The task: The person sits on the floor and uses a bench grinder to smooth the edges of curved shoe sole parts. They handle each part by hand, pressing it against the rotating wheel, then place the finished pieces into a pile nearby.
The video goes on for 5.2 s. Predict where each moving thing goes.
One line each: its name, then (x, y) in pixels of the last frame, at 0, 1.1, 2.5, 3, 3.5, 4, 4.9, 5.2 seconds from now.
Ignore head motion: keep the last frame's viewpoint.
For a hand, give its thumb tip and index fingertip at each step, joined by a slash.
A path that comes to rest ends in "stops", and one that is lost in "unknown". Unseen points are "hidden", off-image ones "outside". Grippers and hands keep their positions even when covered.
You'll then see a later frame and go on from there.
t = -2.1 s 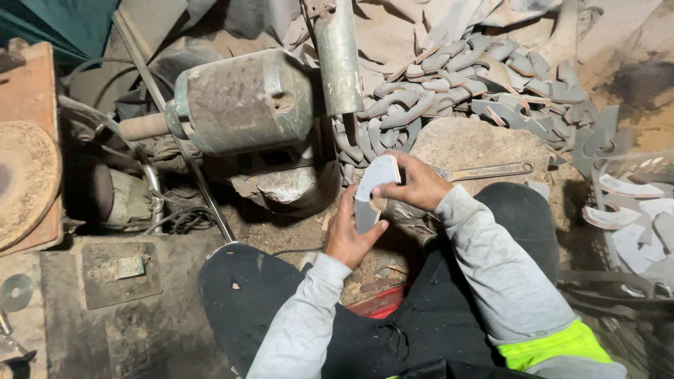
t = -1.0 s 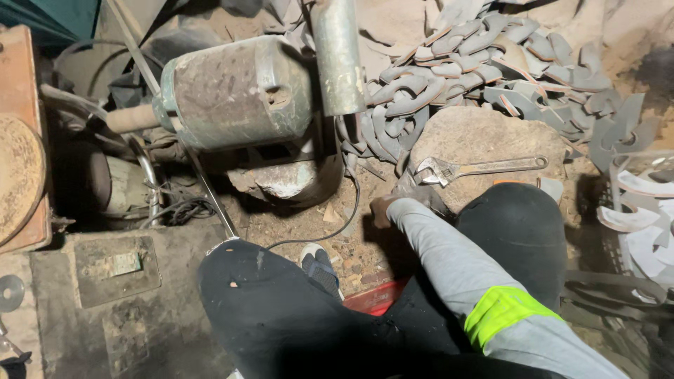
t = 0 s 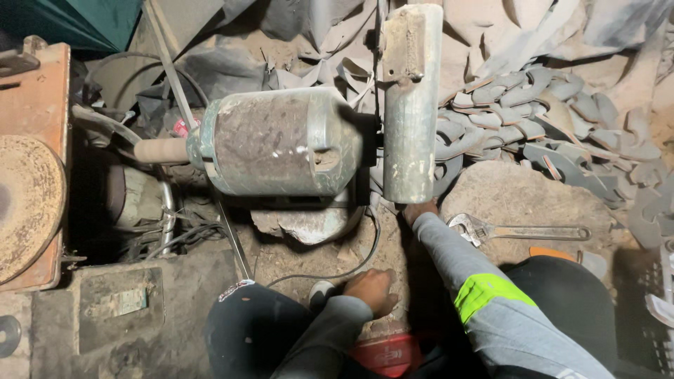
curved grey and white shoe sole piece: hidden (423, 220) (419, 226) (415, 212) (416, 202) (418, 207) (420, 204) (417, 217)
left hand: (397, 298)/(389, 282) (443, 242)/(449, 239) (441, 248)/(443, 245) (440, 230)/(454, 230) (437, 221)/(449, 222) (420, 245)/(409, 219) (422, 235)/(433, 238) (423, 252)/(424, 248)
right hand: (402, 205)/(406, 205) (424, 180)/(423, 179) (418, 189)/(420, 191) (411, 170)/(418, 177) (409, 161)/(416, 167) (414, 196)/(419, 179) (410, 173)/(404, 166) (413, 191)/(412, 189)

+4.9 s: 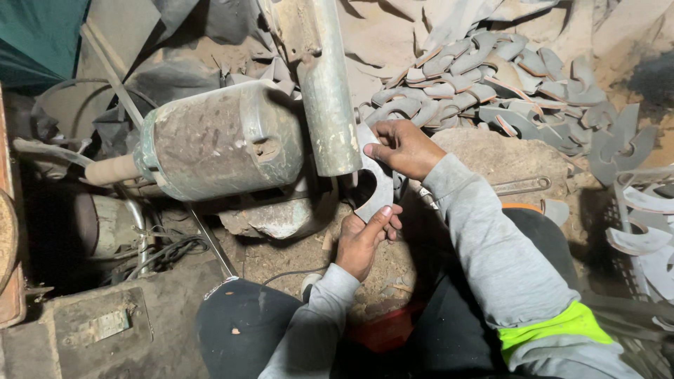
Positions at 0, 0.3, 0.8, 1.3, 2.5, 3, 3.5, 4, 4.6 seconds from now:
curved grey and white shoe sole piece: (381, 181) (383, 195) (380, 179) (395, 178) (394, 176) (379, 168) (393, 177) (411, 183) (389, 174)
left hand: (386, 210)/(399, 212) (393, 226)/(395, 223) (384, 209)/(397, 209) (436, 208)/(439, 212) (421, 203)/(429, 205) (385, 201)/(394, 195) (384, 213)/(383, 212) (378, 206)/(392, 217) (414, 202)/(427, 211)
right hand: (367, 152)/(362, 147) (374, 170)/(373, 168) (362, 147)/(363, 147) (376, 159)/(377, 159) (374, 146)/(373, 133) (366, 138)/(367, 134) (398, 163)/(406, 135) (395, 171)/(391, 156) (374, 143)/(374, 143)

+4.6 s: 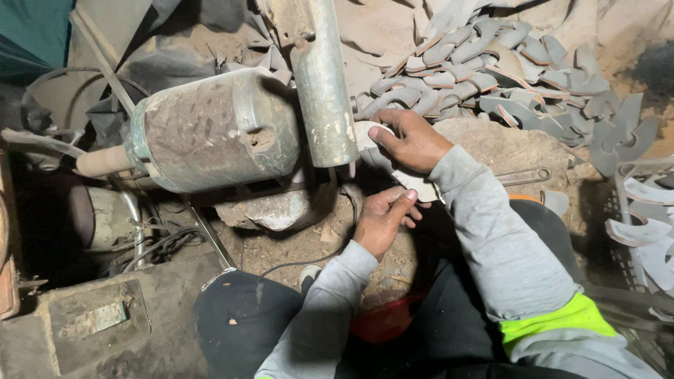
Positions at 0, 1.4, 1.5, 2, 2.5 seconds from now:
curved grey and white shoe sole piece: (388, 165) (374, 150) (372, 149) (370, 142) (364, 138)
left hand: (413, 193)/(425, 202) (436, 174)/(431, 163) (440, 164)/(436, 146) (434, 154)/(439, 138) (402, 184)/(393, 188)
right hand: (372, 133)/(372, 133) (375, 147)/(385, 138) (374, 146)/(382, 135) (372, 139)/(379, 125) (370, 138)/(381, 127)

